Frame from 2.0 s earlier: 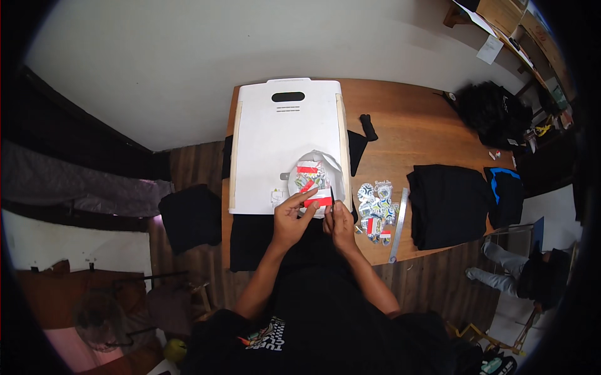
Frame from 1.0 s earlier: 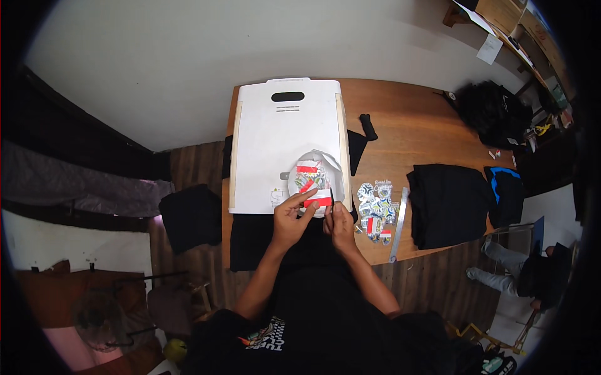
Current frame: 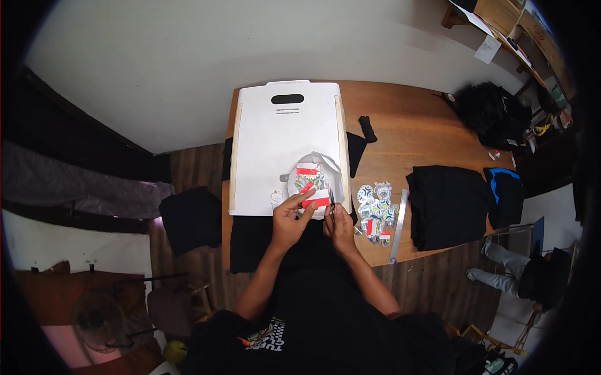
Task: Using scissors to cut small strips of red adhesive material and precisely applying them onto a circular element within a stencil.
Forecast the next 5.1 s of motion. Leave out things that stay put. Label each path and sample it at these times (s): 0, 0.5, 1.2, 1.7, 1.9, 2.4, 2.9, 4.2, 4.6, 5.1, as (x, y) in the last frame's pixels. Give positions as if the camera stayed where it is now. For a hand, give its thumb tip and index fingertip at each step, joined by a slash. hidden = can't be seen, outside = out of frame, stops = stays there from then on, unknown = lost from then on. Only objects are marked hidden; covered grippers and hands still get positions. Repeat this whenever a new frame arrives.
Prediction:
small black scissors: (332, 203) (329, 206) (330, 206) (332, 205) (330, 204) (334, 183) (333, 188) (345, 198) (355, 192) (358, 194)
red and white flag sticker: (316, 199) (315, 197) (316, 198) (317, 198) (315, 198) (314, 195) (314, 186) (326, 194) (336, 187) (339, 189)
left hand: (311, 205)/(310, 189) (309, 204)/(308, 187) (311, 204)/(308, 186) (312, 204)/(310, 188) (311, 203)/(309, 187) (306, 197)/(307, 185) (309, 189)/(310, 178) (307, 183)/(306, 177) (304, 181)/(303, 172) (313, 189)/(310, 175)
right hand: (335, 205)/(321, 214) (332, 209)/(319, 219) (332, 209)/(319, 219) (333, 208)/(321, 218) (332, 207)/(321, 217) (333, 185)/(322, 186) (314, 189)/(317, 193) (327, 199)/(329, 205) (337, 191)/(339, 193) (339, 194)/(341, 197)

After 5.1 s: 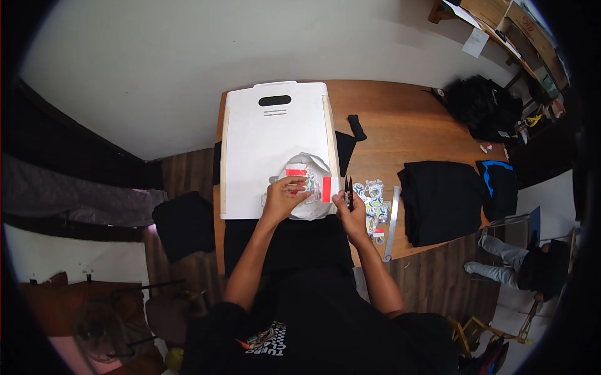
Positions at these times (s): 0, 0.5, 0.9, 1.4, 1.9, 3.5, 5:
small black scissors: (349, 193) (353, 192) (353, 194) (345, 194) (348, 195) (332, 200) (323, 207)
red and white flag sticker: (331, 189) (334, 189) (334, 191) (327, 187) (330, 187) (306, 182) (311, 191)
left hand: (304, 190)/(301, 176) (300, 179)/(300, 171) (303, 186)/(303, 176) (309, 188)/(310, 184) (295, 185)/(295, 180) (299, 185)/(295, 176) (308, 202)/(303, 180)
right hand: (330, 194)/(333, 197) (334, 193)/(337, 196) (334, 194)/(336, 197) (325, 194)/(327, 194) (329, 194)/(330, 195) (328, 201)/(318, 204) (323, 208)/(309, 214)

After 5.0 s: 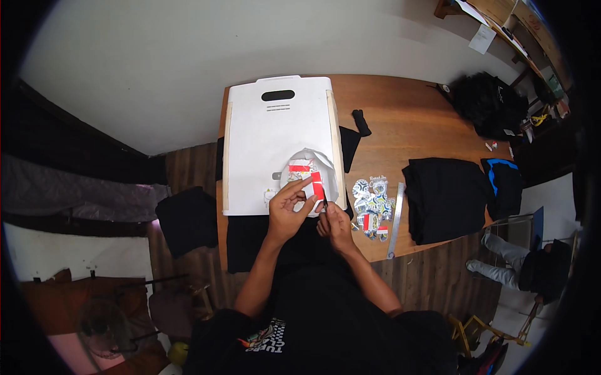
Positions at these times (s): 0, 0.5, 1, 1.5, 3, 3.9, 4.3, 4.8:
small black scissors: (326, 203) (326, 202) (339, 182) (344, 189) (329, 197) (329, 195) (330, 194) (334, 191)
red and white flag sticker: (315, 187) (313, 186) (317, 199) (312, 194) stops
left hand: (311, 198)/(307, 175) (311, 198)/(306, 175) (308, 201)/(311, 192) (306, 193)/(305, 184) stops
right hand: (327, 204)/(313, 210) (329, 204)/(313, 210) (321, 185)/(319, 182) (322, 190)/(321, 191) (330, 198)/(316, 206) (330, 198)/(316, 205) (331, 196)/(318, 204) (336, 191)/(322, 195)

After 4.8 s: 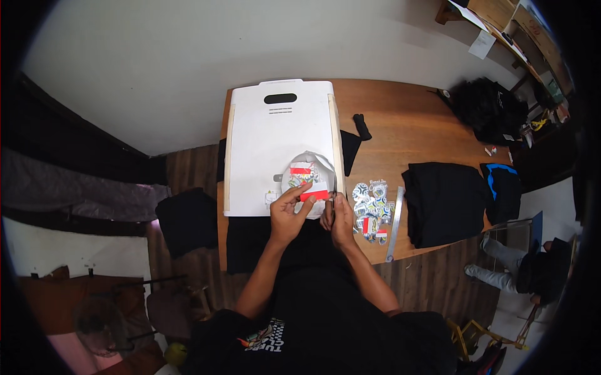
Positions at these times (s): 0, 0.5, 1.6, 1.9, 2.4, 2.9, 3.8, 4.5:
small black scissors: (334, 193) (334, 194) (327, 207) (324, 209) (324, 209) (336, 191) (325, 205) (323, 205)
right hand: (336, 193)/(322, 197) (312, 197)/(316, 199) (327, 209)/(313, 211) (326, 214)/(311, 220) (327, 212)/(312, 220) (332, 194)/(322, 193) (327, 206)/(312, 212) (326, 209)/(313, 219)

